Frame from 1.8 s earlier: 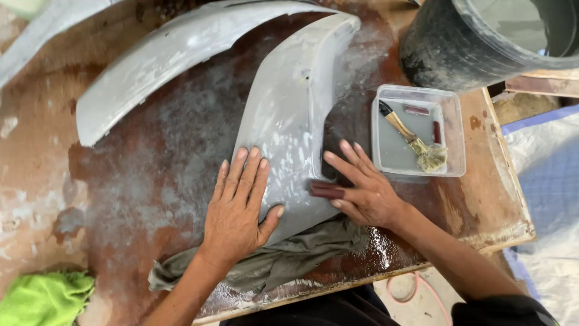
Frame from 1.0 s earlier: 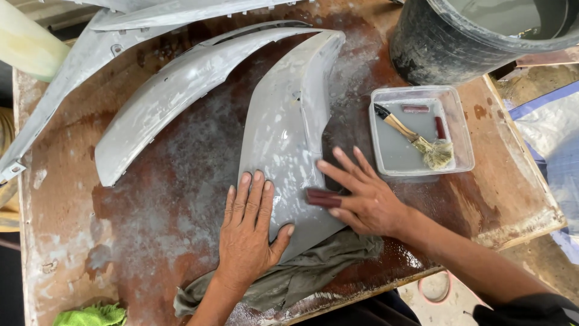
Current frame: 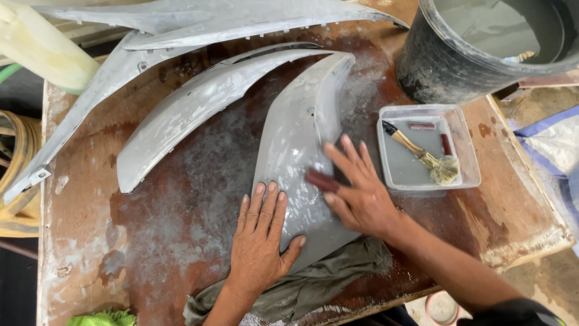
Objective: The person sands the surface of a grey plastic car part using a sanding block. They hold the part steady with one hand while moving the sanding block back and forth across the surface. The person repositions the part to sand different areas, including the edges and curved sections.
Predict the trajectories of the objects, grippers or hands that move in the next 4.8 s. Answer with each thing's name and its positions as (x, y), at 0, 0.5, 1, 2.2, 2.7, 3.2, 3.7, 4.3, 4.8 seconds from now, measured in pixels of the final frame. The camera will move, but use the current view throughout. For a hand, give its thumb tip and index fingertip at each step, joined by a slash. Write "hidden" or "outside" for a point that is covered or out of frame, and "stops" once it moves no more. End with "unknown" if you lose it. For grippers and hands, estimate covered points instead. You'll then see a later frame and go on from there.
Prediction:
dark red sanding block: (322, 181) (321, 141) (315, 126) (311, 172) (300, 167) (293, 161) (285, 167) (283, 161) (279, 171)
left hand: (304, 235)/(283, 194) (306, 236)/(285, 195) (306, 236)/(286, 194) (310, 235)/(290, 193) (310, 236)/(290, 194) (310, 235)/(291, 194) (310, 235)/(290, 193) (305, 231)/(286, 194) (259, 214)/(251, 190)
right hand: (328, 192)/(319, 186) (326, 154)/(312, 147) (320, 142)/(310, 137) (314, 184)/(306, 176) (303, 176)/(304, 181) (296, 171)/(304, 182) (286, 171)/(300, 180) (283, 172)/(291, 172) (284, 182)/(295, 185)

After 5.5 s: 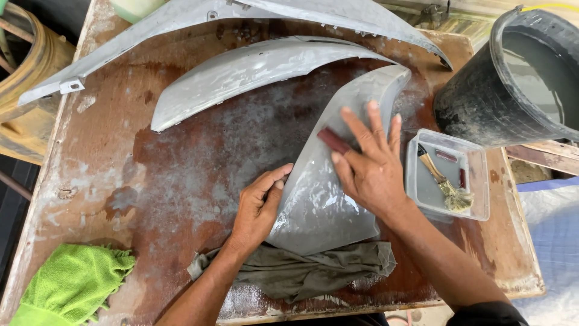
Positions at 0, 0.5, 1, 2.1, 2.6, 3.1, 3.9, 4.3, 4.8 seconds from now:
wide grey plastic fairing panel: (330, 163) (328, 160) (336, 159) (341, 156) (341, 155) (339, 151) (343, 138) stops
dark red sanding block: (334, 141) (330, 148) (350, 135) (365, 134) (371, 140) (374, 138) (365, 149) (368, 118) (369, 112)
left hand: (281, 185)/(290, 167) (285, 188)/(290, 167) (309, 207)/(292, 162) (310, 207)/(292, 161) (309, 210)/(289, 166) (307, 210)/(284, 165) (353, 209)/(352, 167) stops
right hand: (332, 153)/(339, 163) (327, 158)/(331, 157) (349, 145)/(349, 147) (366, 146)/(358, 142) (373, 154)/(364, 150) (376, 152)/(366, 140) (367, 163)/(360, 152) (371, 135)/(365, 141) (369, 130)/(365, 135)

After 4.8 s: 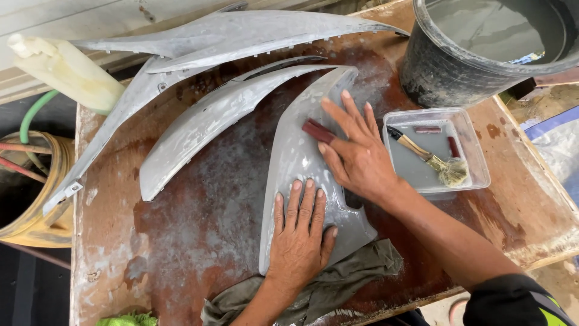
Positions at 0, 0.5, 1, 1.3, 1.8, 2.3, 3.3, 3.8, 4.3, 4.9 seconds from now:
dark red sanding block: (318, 131) (317, 134) (319, 127) (319, 171) (316, 174) (311, 173) (298, 170) (300, 158) (303, 155) (316, 161)
left hand: (336, 229)/(320, 191) (334, 229)/(320, 192) (336, 230)/(323, 194) (337, 230)/(323, 194) (338, 230)/(324, 197) (337, 229)/(325, 198) stops
right hand: (323, 148)/(325, 152) (322, 150)/(325, 154) (323, 147)/(322, 151) (325, 182)/(324, 181) (323, 186)/(323, 191) (316, 184)/(324, 190) (305, 182)/(312, 184) (303, 170)/(300, 167) (305, 168)/(312, 178) (323, 171)/(326, 181)

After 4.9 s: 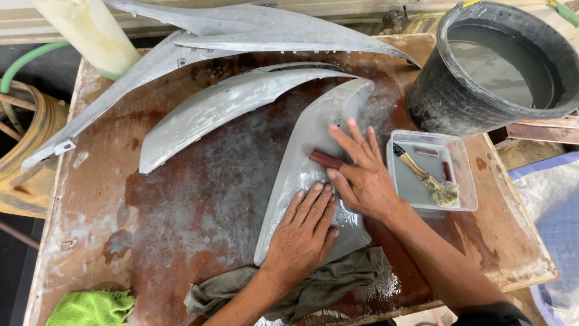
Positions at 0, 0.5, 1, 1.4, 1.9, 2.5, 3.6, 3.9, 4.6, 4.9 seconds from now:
dark red sanding block: (326, 160) (335, 164) (341, 183) (337, 174) (334, 198) (320, 225) (296, 266) (306, 263) (274, 259) (284, 230)
left hand: (338, 229)/(334, 199) (336, 230)/(333, 199) (327, 222)/(319, 193) (313, 215)/(304, 190) (279, 194)/(274, 172) (280, 192)/(276, 172) (283, 192)/(276, 170) (281, 191)/(275, 169) (277, 194)/(275, 173) (274, 195)/(275, 174)
right hand: (331, 171)/(331, 182) (337, 179)/(335, 180) (342, 193)/(332, 188) (340, 186)/(330, 180) (338, 207)/(331, 199) (320, 235)/(322, 227) (302, 276)/(296, 267) (313, 272)/(303, 261) (280, 267)/(274, 256) (285, 242)/(288, 230)

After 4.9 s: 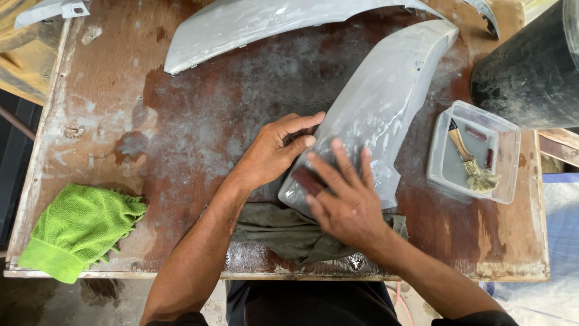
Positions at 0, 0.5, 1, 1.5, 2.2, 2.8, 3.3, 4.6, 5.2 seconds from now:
wide grey plastic fairing panel: (373, 120) (373, 120) (370, 119) (363, 124) (366, 115) (361, 106) (373, 95) (330, 109) (308, 112)
dark red sanding block: (308, 180) (301, 191) (320, 170) (373, 120) (366, 126) (406, 138) (401, 137) (324, 191) (288, 206)
left hand: (314, 140)/(322, 117) (314, 141)/(324, 118) (309, 143)/(319, 120) (312, 144)/(321, 123) (310, 145)/(323, 120) (306, 136)/(310, 111) (339, 118)/(326, 94) (303, 83)/(299, 81) (280, 80)/(282, 83)
right hand: (309, 194)/(311, 181) (301, 203)/(299, 189) (318, 183)/(316, 169) (368, 132)/(365, 126) (369, 143)/(366, 144) (404, 156)/(396, 141) (395, 161)/(393, 141) (336, 211)/(318, 196) (302, 228)/(290, 233)

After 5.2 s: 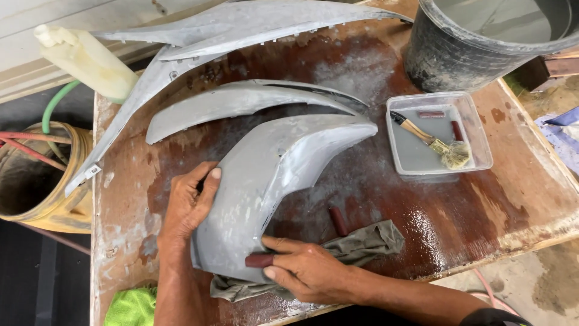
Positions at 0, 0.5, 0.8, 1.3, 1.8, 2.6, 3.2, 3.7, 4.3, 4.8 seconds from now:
wide grey plastic fairing panel: (253, 181) (259, 185) (262, 183) (273, 184) (278, 187) (270, 193) (271, 194) (263, 195) (279, 188) (279, 180)
dark red sanding block: (261, 260) (271, 265) (357, 166) (383, 141) (360, 142) (295, 157) (300, 152) (272, 148) (329, 158) (368, 153)
left hand: (218, 173)/(225, 171) (235, 158)/(237, 151) (236, 155)/(247, 157) (246, 146)/(262, 160) (259, 143)/(254, 171) (255, 145)/(255, 173) (253, 146)/(253, 175) (250, 146)/(254, 175) (258, 145)/(256, 169) (259, 143)/(255, 173)
right hand: (273, 275)/(275, 282) (286, 276)/(273, 273) (367, 181)/(351, 189) (381, 151)/(375, 152) (356, 157)/(357, 165) (288, 171)/(296, 175) (298, 164)/(303, 174) (270, 159)/(278, 165) (324, 169)/(322, 167) (364, 162)/(359, 165)

